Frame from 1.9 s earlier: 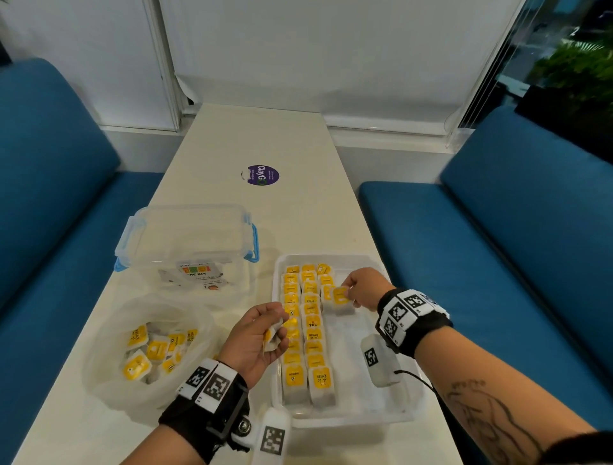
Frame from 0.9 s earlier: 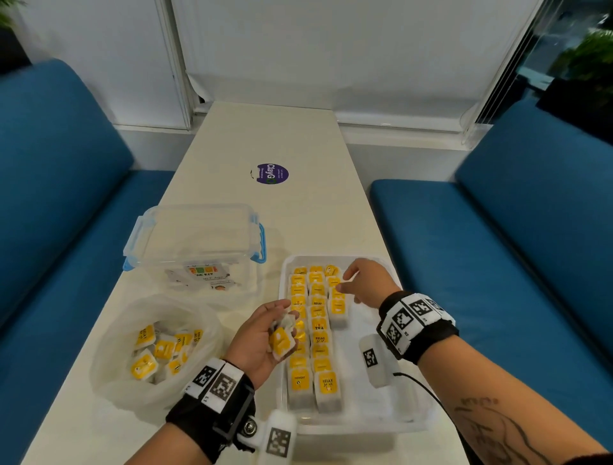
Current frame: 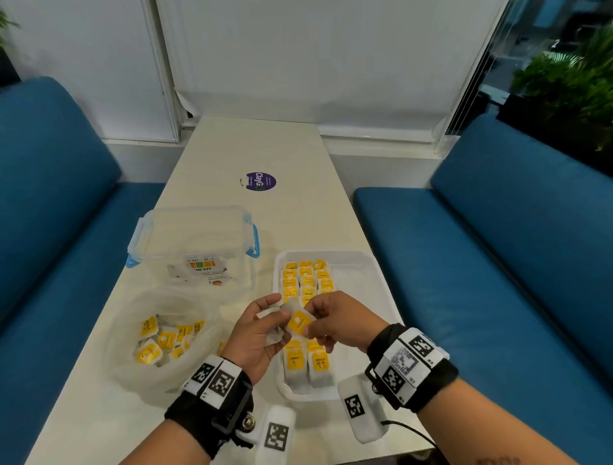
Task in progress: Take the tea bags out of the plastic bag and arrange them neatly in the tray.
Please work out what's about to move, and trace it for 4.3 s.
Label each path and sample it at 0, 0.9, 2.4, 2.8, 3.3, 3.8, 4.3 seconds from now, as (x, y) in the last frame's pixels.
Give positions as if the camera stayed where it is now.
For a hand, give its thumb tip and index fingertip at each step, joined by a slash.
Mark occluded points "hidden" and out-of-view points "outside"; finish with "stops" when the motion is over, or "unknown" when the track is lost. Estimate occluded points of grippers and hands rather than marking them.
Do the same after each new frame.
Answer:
yellow-tagged tea bag: (299, 321) (340, 288) hidden hidden hidden hidden hidden
yellow-tagged tea bag: hidden hidden (298, 307) (300, 308) (309, 299) (297, 311) (300, 316)
left hand: (289, 310)/(284, 295) (263, 297)/(282, 299) (298, 307)/(312, 300) (303, 310)/(312, 307) (291, 307)/(302, 315) (294, 311)/(296, 311) (302, 324)/(300, 314)
right hand: (302, 332)/(304, 325) (341, 284)/(345, 282) (303, 308)/(306, 300) (292, 318)/(292, 308) (306, 305)/(311, 298) (294, 316)/(299, 302) (302, 314)/(298, 305)

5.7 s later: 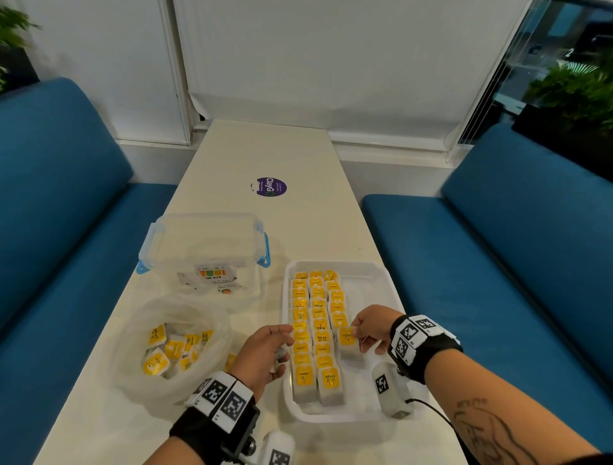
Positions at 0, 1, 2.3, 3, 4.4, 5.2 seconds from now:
translucent plastic bag: (172, 350) (172, 350) (172, 350) (172, 350) (172, 350) (192, 356)
yellow-tagged tea bag: (281, 356) (296, 330) (322, 320) (354, 308) (344, 351) (344, 350)
left hand: (287, 340)/(295, 330) (296, 323)/(309, 302) (325, 335)/(327, 323) (299, 349)/(303, 333) (296, 356)/(298, 322) (157, 316)/(163, 304)
right hand: (354, 333)/(353, 336) (336, 303)/(339, 303) (328, 313)/(334, 320) (352, 298)/(365, 305) (345, 340)/(353, 346) (227, 296)/(224, 291)

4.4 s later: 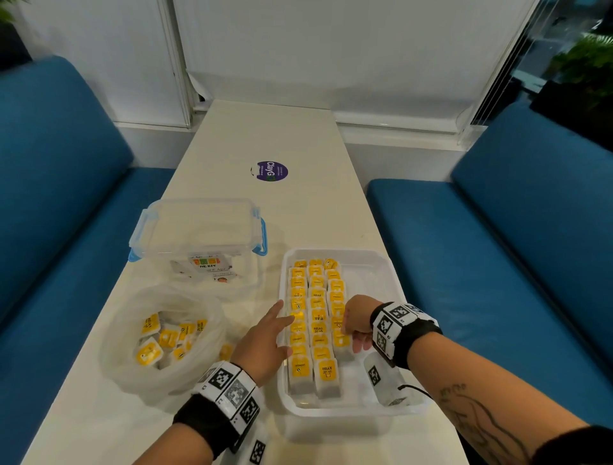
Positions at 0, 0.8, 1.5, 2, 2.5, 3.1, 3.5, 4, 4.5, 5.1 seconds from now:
translucent plastic bag: (163, 342) (186, 345) (170, 339) (180, 346) (178, 343) (156, 337) stops
bunch of yellow-tagged tea bags: (170, 339) (170, 339) (158, 338) (151, 336) (167, 277) (294, 305) (302, 315) (283, 324) (286, 337) (279, 333)
yellow-tagged tea bag: hidden hidden hidden hidden hidden hidden hidden (301, 293) (303, 298) (358, 330)
left hand: (292, 348)/(295, 312) (145, 307)/(153, 294) (95, 351)/(124, 299) (108, 352)/(135, 302) (111, 263)/(122, 252) (281, 267)/(306, 267) (301, 285)/(314, 279) (300, 300)/(308, 285) (292, 310)/(309, 299) (289, 311)/(300, 300)
right hand: (343, 331)/(352, 337) (217, 287)/(215, 281) (156, 352)/(146, 311) (149, 344)/(141, 328) (157, 278)/(157, 256) (283, 318)/(277, 290) (298, 334)/(285, 285) (306, 288)/(310, 279) (311, 295)/(315, 291) (361, 322)/(361, 321)

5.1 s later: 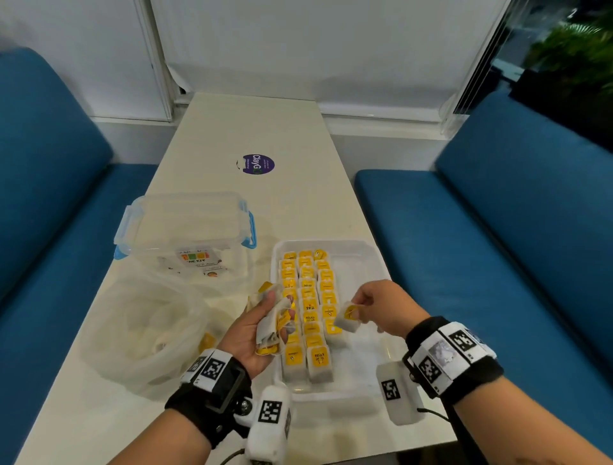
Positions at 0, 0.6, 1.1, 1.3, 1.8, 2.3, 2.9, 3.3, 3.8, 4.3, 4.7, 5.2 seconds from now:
bunch of yellow-tagged tea bags: (271, 323) (271, 332) (271, 336) (274, 333) (282, 336) (276, 312) (265, 327) (269, 327) (279, 325) (292, 316) (294, 304) (295, 310)
yellow-tagged tea bag: (349, 316) (338, 340) stops
yellow-tagged tea bag: hidden hidden hidden hidden (293, 335) (302, 341) (342, 328) (346, 365) (340, 358) stops
left hand: (280, 300)/(291, 290) (278, 310)/(288, 295) (281, 314)/(290, 298) (285, 307)/(294, 296) (292, 304)/(298, 294) (287, 298)/(289, 291) (273, 302)/(269, 294) (278, 304)/(276, 297) (285, 302)/(285, 290) (292, 286)/(299, 283) (297, 272)/(310, 270) (310, 296)/(311, 285)
right hand: (351, 309)/(352, 308) (346, 333)/(339, 330) (336, 312)/(342, 309) (336, 283)/(339, 278) (294, 337)/(279, 318) (289, 334)/(297, 316) (346, 324)/(343, 321) (348, 356)/(342, 348) (344, 356)/(345, 341) (347, 293)/(351, 286) (315, 309)/(307, 299) (318, 291)/(324, 281)

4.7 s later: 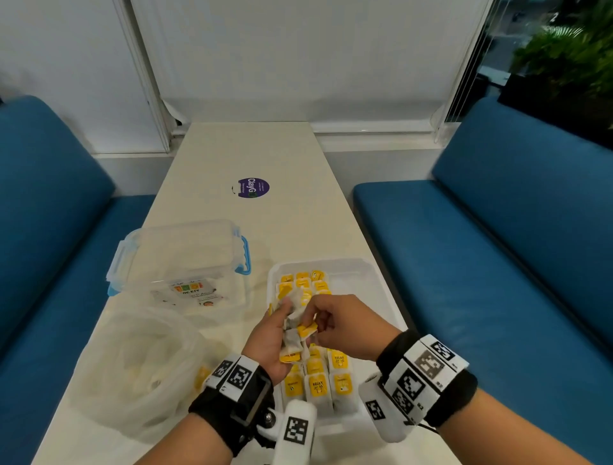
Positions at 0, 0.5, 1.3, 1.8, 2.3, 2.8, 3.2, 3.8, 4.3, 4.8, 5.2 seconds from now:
bunch of yellow-tagged tea bags: (291, 331) (291, 338) (274, 334) (275, 342) (275, 342) (294, 335) (294, 346) (286, 347) (281, 344) stops
yellow-tagged tea bag: (306, 330) (310, 324) (340, 262) (340, 280) (338, 278) stops
yellow-tagged tea bag: hidden hidden hidden hidden hidden hidden (304, 315) (307, 302) (339, 256) (341, 288) (339, 289)
left hand: (292, 298)/(306, 294) (306, 322)/(306, 310) (287, 312)/(277, 309) (287, 324)/(281, 318) (285, 316)/(284, 314) (294, 298)/(308, 299) (306, 317)/(318, 313) (298, 314)/(303, 315) (289, 314)/(294, 311) stops
right hand: (311, 336)/(301, 326) (314, 316)/(319, 306) (351, 263)/(346, 262) (350, 269)/(353, 271) (347, 276)/(352, 272) (303, 286)/(305, 285) (307, 315)/(309, 308) (310, 292)/(311, 300) (345, 249)/(340, 254) (352, 281)/(352, 278) (350, 282)/(351, 281)

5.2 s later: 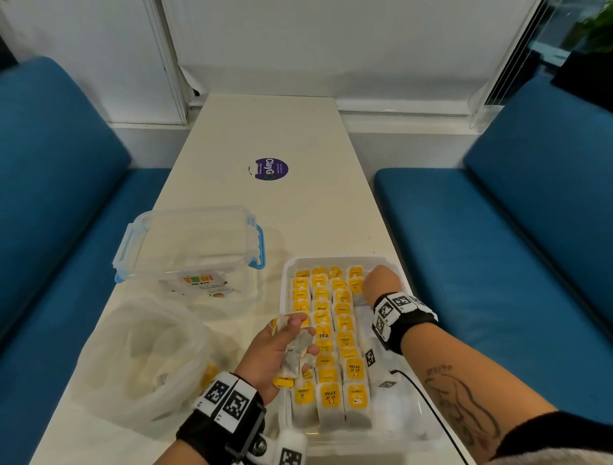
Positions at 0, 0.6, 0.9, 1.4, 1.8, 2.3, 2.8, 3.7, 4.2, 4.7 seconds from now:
bunch of yellow-tagged tea bags: (292, 350) (303, 363) (303, 371) (294, 367) (293, 356) (300, 349) (297, 351) (293, 351) (303, 352) (302, 378)
yellow-tagged tea bag: hidden hidden (311, 334) (305, 335) (336, 301) (320, 309) (373, 282) (360, 295) (360, 299) (361, 306)
yellow-tagged tea bag: hidden hidden hidden hidden hidden hidden hidden hidden (305, 329) (315, 349)
left hand: (302, 318)/(309, 315) (293, 303)/(328, 319) (287, 305)/(336, 321) (316, 337)/(312, 342) (305, 327)/(308, 322) (322, 320)/(319, 320) (309, 325)/(313, 320) (298, 320)/(309, 319) (289, 302)/(322, 300) (300, 322)/(329, 329)
right hand: (370, 281)/(371, 280) (310, 343)/(310, 318) (308, 327)/(312, 328) (307, 324)/(308, 322) (345, 286)/(339, 287) (320, 304)/(322, 304) (382, 278)/(374, 285) (370, 288)/(370, 287) (317, 337)/(318, 317) (317, 366)/(316, 337)

